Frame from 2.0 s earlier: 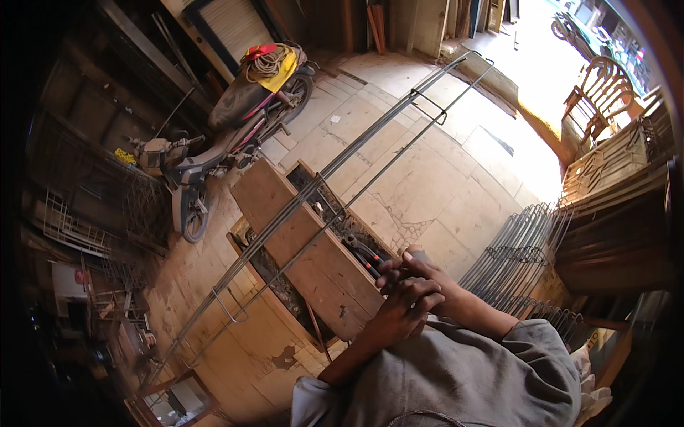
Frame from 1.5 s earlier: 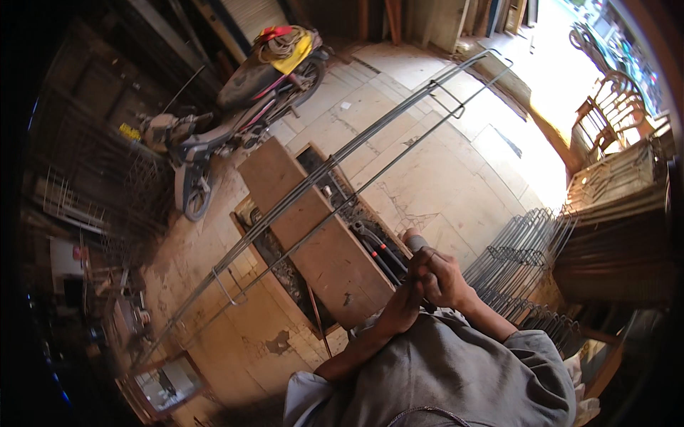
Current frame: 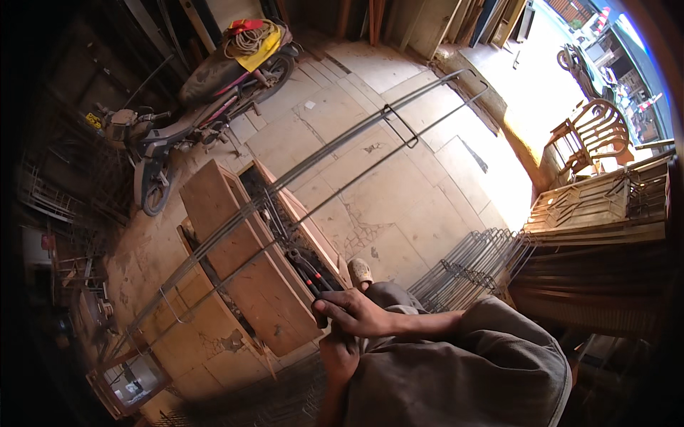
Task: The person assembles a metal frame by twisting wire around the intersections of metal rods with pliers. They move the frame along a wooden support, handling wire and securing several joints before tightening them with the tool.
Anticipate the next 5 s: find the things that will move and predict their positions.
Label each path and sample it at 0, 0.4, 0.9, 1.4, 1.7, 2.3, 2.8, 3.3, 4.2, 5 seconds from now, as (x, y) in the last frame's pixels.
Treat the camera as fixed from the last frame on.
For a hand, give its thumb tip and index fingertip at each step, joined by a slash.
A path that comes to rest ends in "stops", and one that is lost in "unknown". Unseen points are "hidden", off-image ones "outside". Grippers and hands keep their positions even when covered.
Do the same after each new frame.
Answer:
long steel rod frame with stirrups: (267, 197) (267, 197) (267, 197) (209, 246) (205, 247) (199, 252) (216, 259) (217, 266) (201, 274) (171, 285)
left hand: (350, 326)/(347, 322) (317, 325)/(300, 308) (177, 323)/(163, 314) (193, 310)/(190, 308) (192, 309)/(188, 307) (189, 313)/(186, 312) (196, 320)/(192, 319) (196, 326)/(193, 321) (197, 325)/(197, 321) (184, 352)/(189, 346)
right hand: (321, 304)/(322, 319) (387, 236)/(376, 249) (311, 332)/(316, 326) (270, 364)/(282, 359) (279, 350)/(284, 347) (255, 361)/(255, 351) (293, 200)/(290, 185) (288, 202)/(284, 182) (232, 324)/(225, 306) (194, 362)/(196, 365)

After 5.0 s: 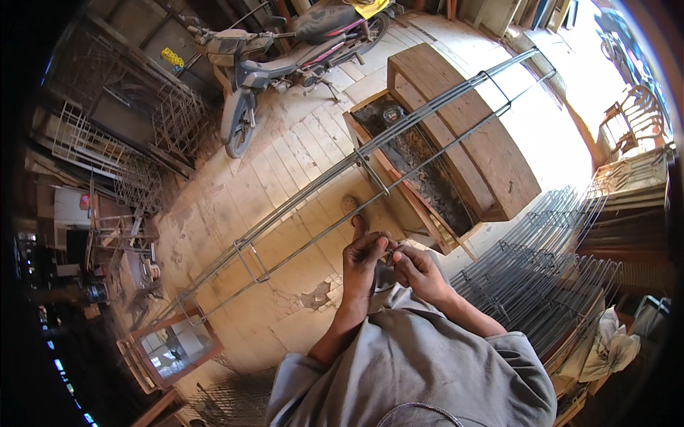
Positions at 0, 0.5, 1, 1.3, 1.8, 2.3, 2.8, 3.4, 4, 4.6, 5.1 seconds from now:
long steel rod frame with stirrups: (358, 160) (358, 160) (359, 159) (370, 151) (377, 148) stops
short piece of tie wire: (390, 249) (402, 238) (437, 234) (432, 239) (426, 232) (414, 216) (399, 191) stops
left hand: (382, 242)/(386, 236) (396, 231)/(399, 226) (381, 202)/(367, 161) (399, 194)/(380, 157) (408, 189)/(391, 158) (407, 194)/(388, 160) (390, 190)/(382, 187) (391, 191)/(394, 188) (391, 193)/(394, 187) stops
right hand: (395, 256)/(391, 266) (406, 251)/(407, 252) (434, 238)/(432, 242) (429, 243)/(427, 248) (425, 234)/(423, 239) (415, 225)/(417, 221) (407, 202)/(410, 195) (405, 198)/(406, 184) stops

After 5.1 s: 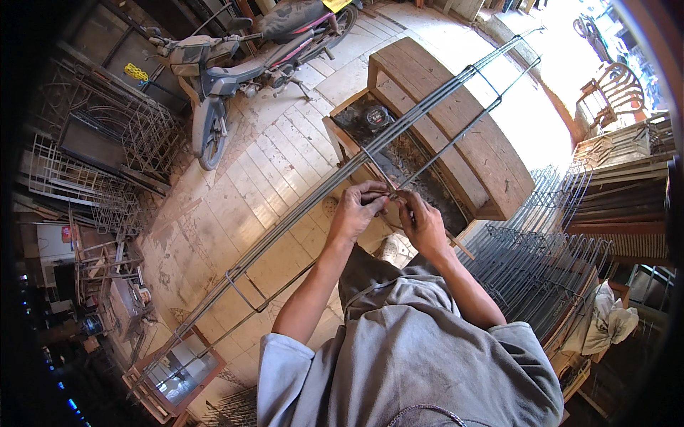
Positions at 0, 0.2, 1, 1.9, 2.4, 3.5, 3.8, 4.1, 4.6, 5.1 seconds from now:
short piece of tie wire: (392, 195) (392, 194) (402, 195) (397, 185) (389, 184) (390, 188) (392, 187) (392, 187) (398, 190) (406, 185)
right hand: (401, 206)/(401, 193) (401, 206)/(400, 195) (410, 204)/(406, 192) (405, 179)/(409, 176) (387, 174)/(400, 171) (401, 190)/(398, 174) (395, 189)/(395, 173) (394, 197)/(392, 187) (404, 205)/(409, 194) (429, 198)/(427, 191)

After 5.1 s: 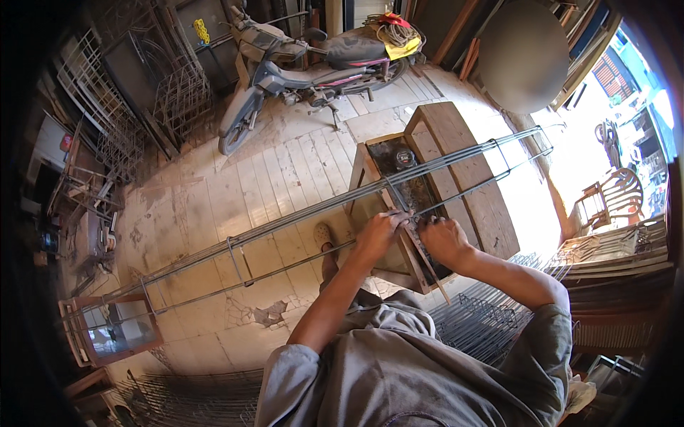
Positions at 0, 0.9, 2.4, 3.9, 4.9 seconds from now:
long steel rod frame with stirrups: (385, 185) (384, 187) (385, 180) (396, 182) (420, 172)
short piece of tie wire: (415, 218) (408, 216) (401, 210) hidden hidden
left hand: (405, 221)/(408, 213) (416, 228)/(412, 219) (401, 205)/(393, 197) (403, 224)/(402, 218) (389, 243)/(378, 207)
right hand: (430, 235)/(430, 229) (415, 217)/(425, 208) (400, 228)/(403, 216) (451, 288)/(451, 288) (486, 259)/(486, 241)

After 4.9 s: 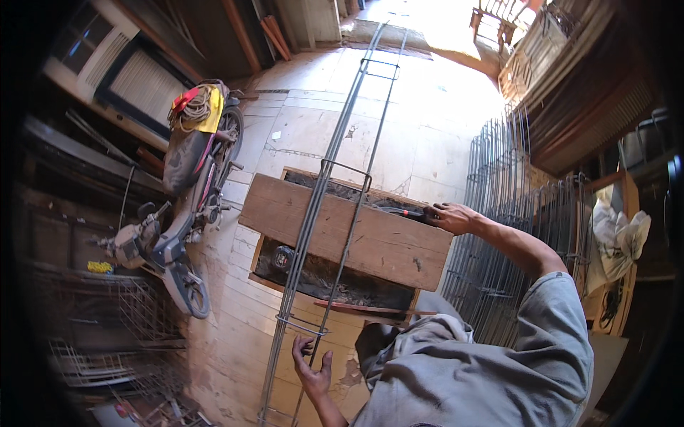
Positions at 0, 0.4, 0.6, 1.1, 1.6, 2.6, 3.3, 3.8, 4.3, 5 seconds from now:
long steel rod frame with stirrups: (299, 267) (296, 296) (299, 300) (294, 305) (303, 300) stops
black pliers with red bands: (406, 212) (425, 198) (428, 198) (439, 198) (457, 197) (329, 333) (344, 332) (359, 312) (367, 314) (347, 317)
left hand: (332, 351)/(299, 335) (331, 351)/(318, 340) (335, 334)/(325, 329) (329, 327)/(325, 329) (342, 329)/(331, 323) (345, 327)/(337, 326) (367, 348)/(328, 333) (382, 307)/(357, 288) (387, 311)/(364, 289) (336, 343)/(301, 328)
right hand: (437, 231)/(422, 219) (431, 209)/(421, 202) (431, 213)/(424, 207) (427, 208)/(419, 202) (481, 215)/(487, 212) (355, 345)/(345, 335) (378, 347)/(348, 331) (380, 328)/(349, 328) (381, 347)/(362, 320) (375, 313)/(342, 300)

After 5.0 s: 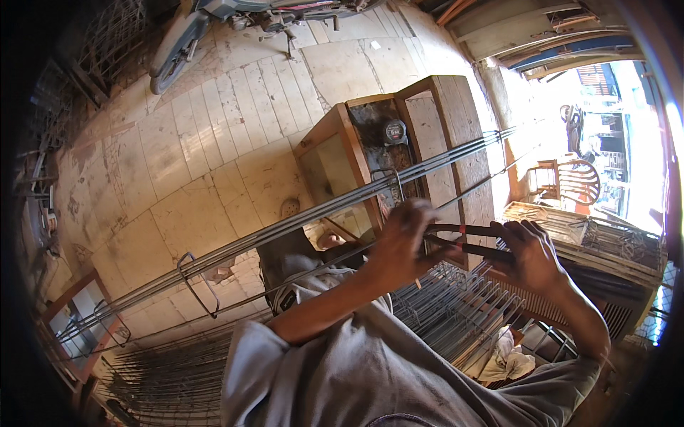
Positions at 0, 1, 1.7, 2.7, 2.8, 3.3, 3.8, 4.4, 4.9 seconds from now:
black pliers with red bands: (460, 238) (457, 237) (456, 233) (461, 257) (462, 259) (465, 263) (463, 268) (453, 264) (424, 257)
left hand: (448, 253)/(441, 213) (407, 246)/(402, 216) (412, 249)/(401, 217) (465, 257)/(472, 245) (467, 257)/(474, 243) (462, 260)/(469, 249) (460, 269)/(468, 255) (449, 272)/(464, 255) (420, 299)/(434, 268)
right hand: (497, 254)/(494, 226) (490, 258)/(490, 248) (493, 246)/(497, 235) (486, 284)/(491, 255) (488, 279)/(490, 250) (483, 281)/(487, 259) (480, 291)/(480, 277) (480, 269)/(460, 285) (426, 287)/(430, 269)

